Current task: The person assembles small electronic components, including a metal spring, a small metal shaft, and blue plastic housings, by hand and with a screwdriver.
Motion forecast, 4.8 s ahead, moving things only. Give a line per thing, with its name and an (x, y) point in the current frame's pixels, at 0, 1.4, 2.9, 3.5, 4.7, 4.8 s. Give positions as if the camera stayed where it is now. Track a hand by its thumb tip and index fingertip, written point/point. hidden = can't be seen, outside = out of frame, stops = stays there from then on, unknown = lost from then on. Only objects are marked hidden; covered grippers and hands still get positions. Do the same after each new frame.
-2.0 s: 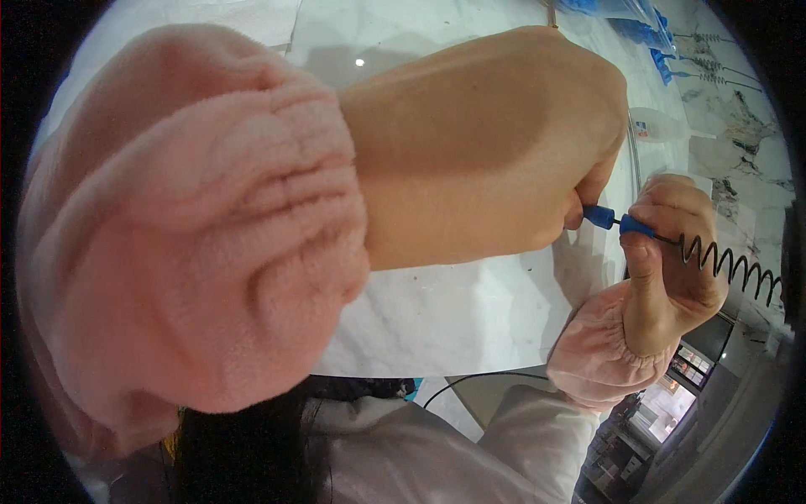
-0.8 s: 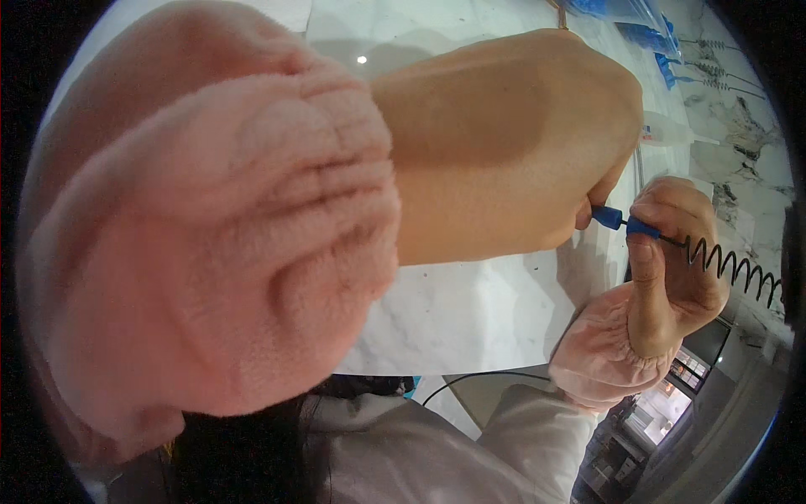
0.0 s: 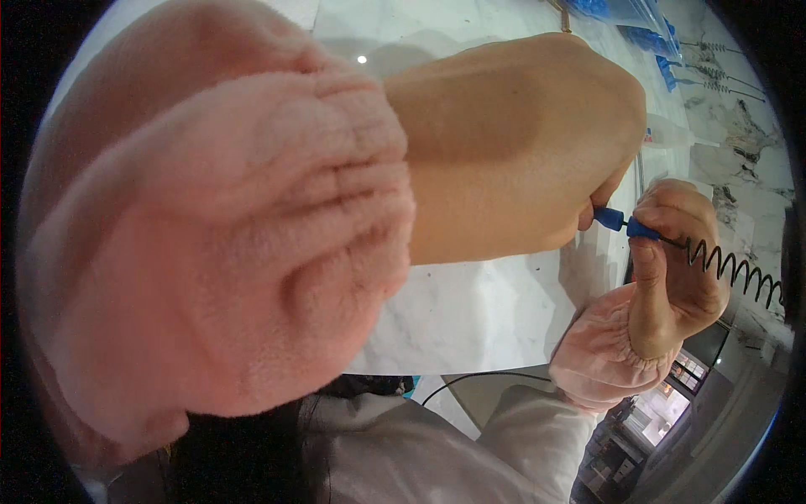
left hand: (524, 176)/(555, 153) (506, 161)/(542, 138) (475, 142)/(521, 116) (463, 129)/(512, 106) (427, 111)/(486, 86) (426, 111)/(486, 87)
right hand: (628, 245)/(640, 216) (630, 239)/(634, 212) (616, 227)/(629, 209) (622, 235)/(624, 214) (666, 256)/(680, 183) (670, 258)/(678, 181)

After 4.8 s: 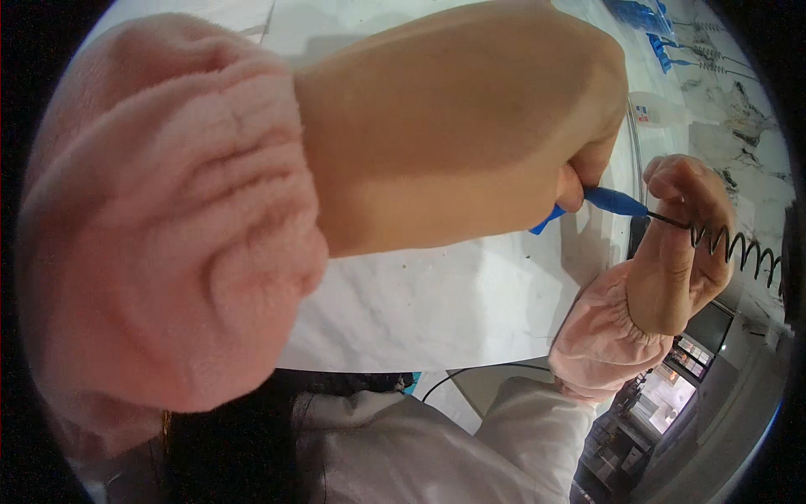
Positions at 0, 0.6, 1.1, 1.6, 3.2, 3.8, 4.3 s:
coiled antenna with blue base: (635, 209) (637, 199) (636, 191) (632, 197) (640, 200) (636, 183) (614, 192)
white folded tissue: (233, 13) (233, 13) (233, 13) (233, 13) (323, 9) (491, 26) (477, 96)
left hand: (403, 92)/(464, 63) (383, 92)/(444, 61) (355, 81)/(419, 49) (334, 87)/(396, 52) (170, 64)/(225, 26) (540, 213)/(565, 161) (506, 124)/(529, 90)
right hand: (671, 235)/(675, 155) (667, 216)/(676, 151) (618, 214)/(643, 122) (703, 230)/(691, 174) (714, 196)/(688, 144) (673, 186)/(669, 147) (682, 196)/(667, 150)

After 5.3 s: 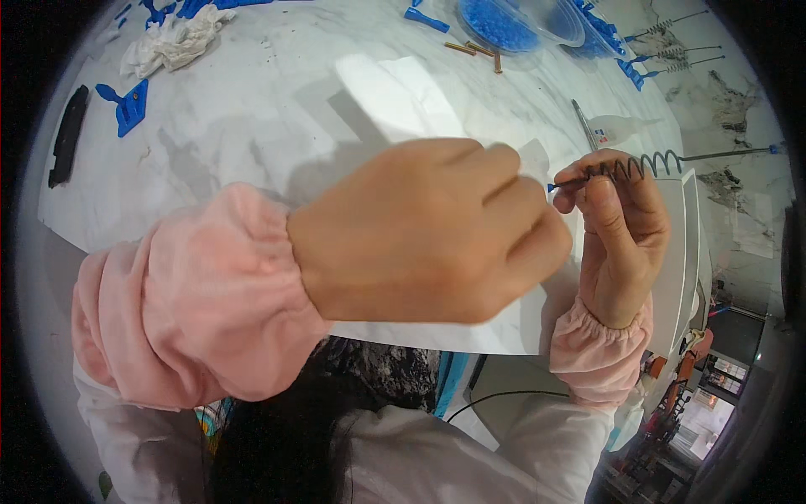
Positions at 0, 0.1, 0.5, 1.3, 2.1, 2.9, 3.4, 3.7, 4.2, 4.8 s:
coiled antenna with blue base: (558, 185) (569, 188) (555, 200) (576, 204) (576, 212) (586, 212) (580, 212) (578, 211) (572, 198) (563, 193)
white folded tissue: (405, 107) (407, 103) (392, 91) (427, 106) (280, 65) stops
left hand: (482, 236)/(524, 219) (480, 227)/(535, 221) (373, 86)/(429, 61) (405, 130)/(460, 123) (400, 149)/(458, 126) (507, 245)/(515, 227) (528, 244)/(530, 248) (526, 247)/(535, 249) (532, 237)/(541, 249) (527, 228)/(542, 243)
right hand: (592, 188)/(586, 157) (594, 187)/(589, 156) (607, 184)/(591, 152) (638, 182)/(607, 148) (642, 200)/(602, 151) (662, 216)/(617, 158) (642, 201)/(610, 148) (631, 194)/(612, 142) (610, 208)/(580, 150) (566, 227)/(537, 164)

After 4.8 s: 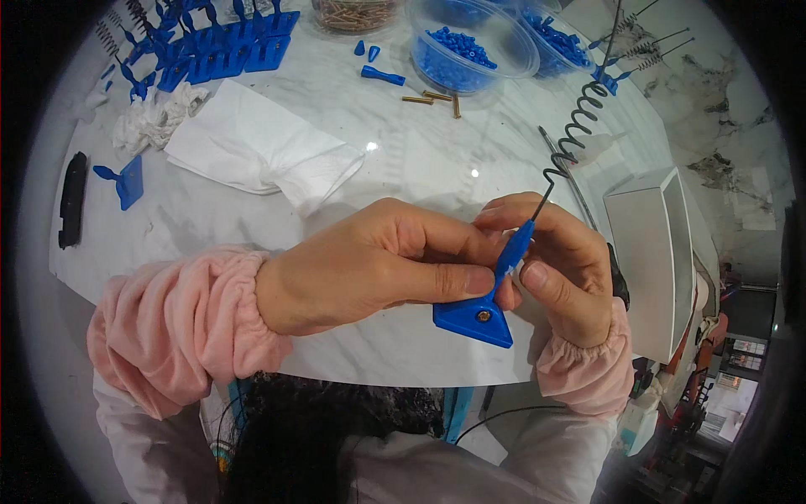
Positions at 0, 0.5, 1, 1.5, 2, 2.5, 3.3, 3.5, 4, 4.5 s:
coiled antenna with blue base: (520, 239) (525, 239) (524, 229) (475, 196) (454, 157) (471, 189) (479, 200) (479, 201) (484, 206) (485, 210)
screwdriver with black and red handle: (583, 208) (583, 208) (583, 208) (587, 202) (579, 182) (510, 260) (515, 256) (514, 258) (504, 270) (515, 265)
left hand: (483, 281)/(506, 288) (487, 287)/(505, 292) (490, 284)/(506, 289) (457, 240)/(469, 258) (442, 198)/(459, 236) (444, 240)/(468, 274) (454, 245)/(479, 284) (454, 246)/(479, 286) (457, 244)/(480, 296) (460, 246)/(479, 294)
right hand: (525, 272)/(494, 215) (536, 274)/(497, 208) (523, 276)/(501, 218) (586, 203)/(591, 187) (573, 221)/(570, 183) (542, 297)/(502, 235) (548, 300)/(505, 232) (548, 297)/(506, 230) (541, 306)/(502, 237) (541, 306)/(503, 237)

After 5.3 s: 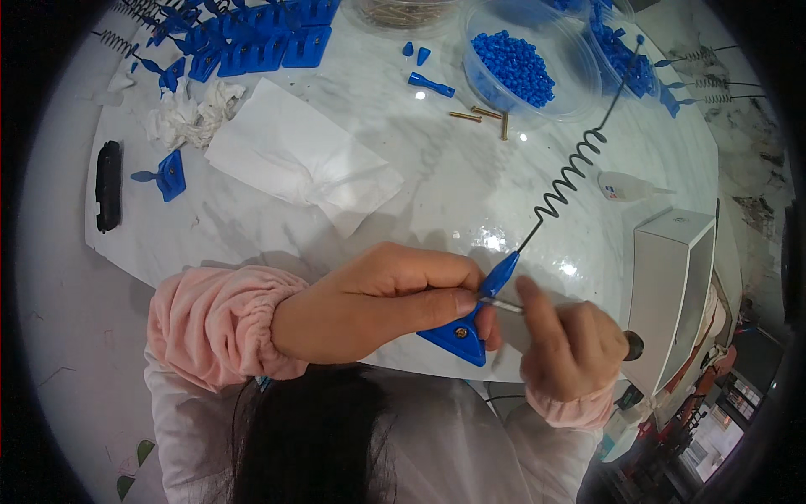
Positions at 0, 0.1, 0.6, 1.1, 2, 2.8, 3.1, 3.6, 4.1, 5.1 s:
left hand: (474, 299)/(481, 336) (477, 296)/(476, 335) (478, 301)/(483, 336) (471, 301)/(467, 333) (469, 301)/(469, 333) (472, 296)/(469, 337) (468, 303)/(463, 338) (468, 302)/(465, 334) (470, 303)/(467, 342) (475, 309)/(474, 339)

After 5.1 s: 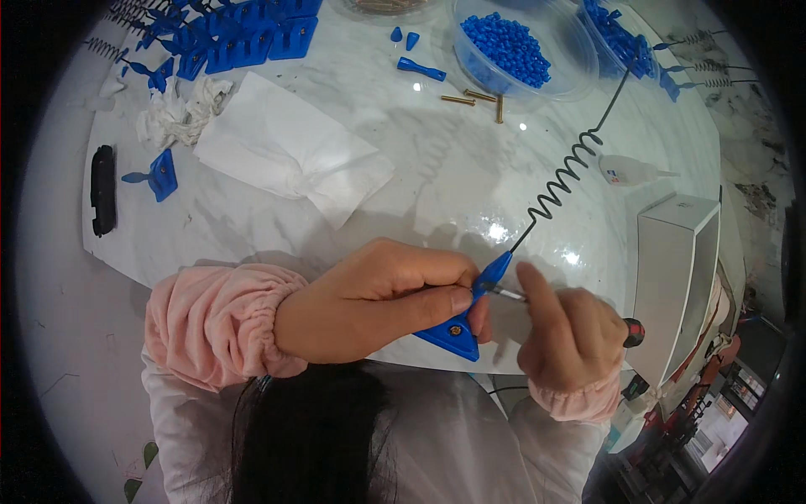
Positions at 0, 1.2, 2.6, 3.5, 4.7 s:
coiled antenna with blue base: (499, 266) (497, 267) (498, 273) (497, 282) (497, 287)
screwdriver with black and red handle: (521, 297) (510, 308) (520, 305) (509, 315) (522, 313)
left hand: (472, 300)/(472, 331) (471, 297)/(472, 335) (468, 300)/(473, 344) (469, 305)/(471, 349) (470, 309)/(466, 353)
right hand: (540, 310)/(525, 265) (534, 318)/(514, 274) (534, 318)/(521, 274) (535, 332)/(519, 280) (532, 324)/(521, 280)

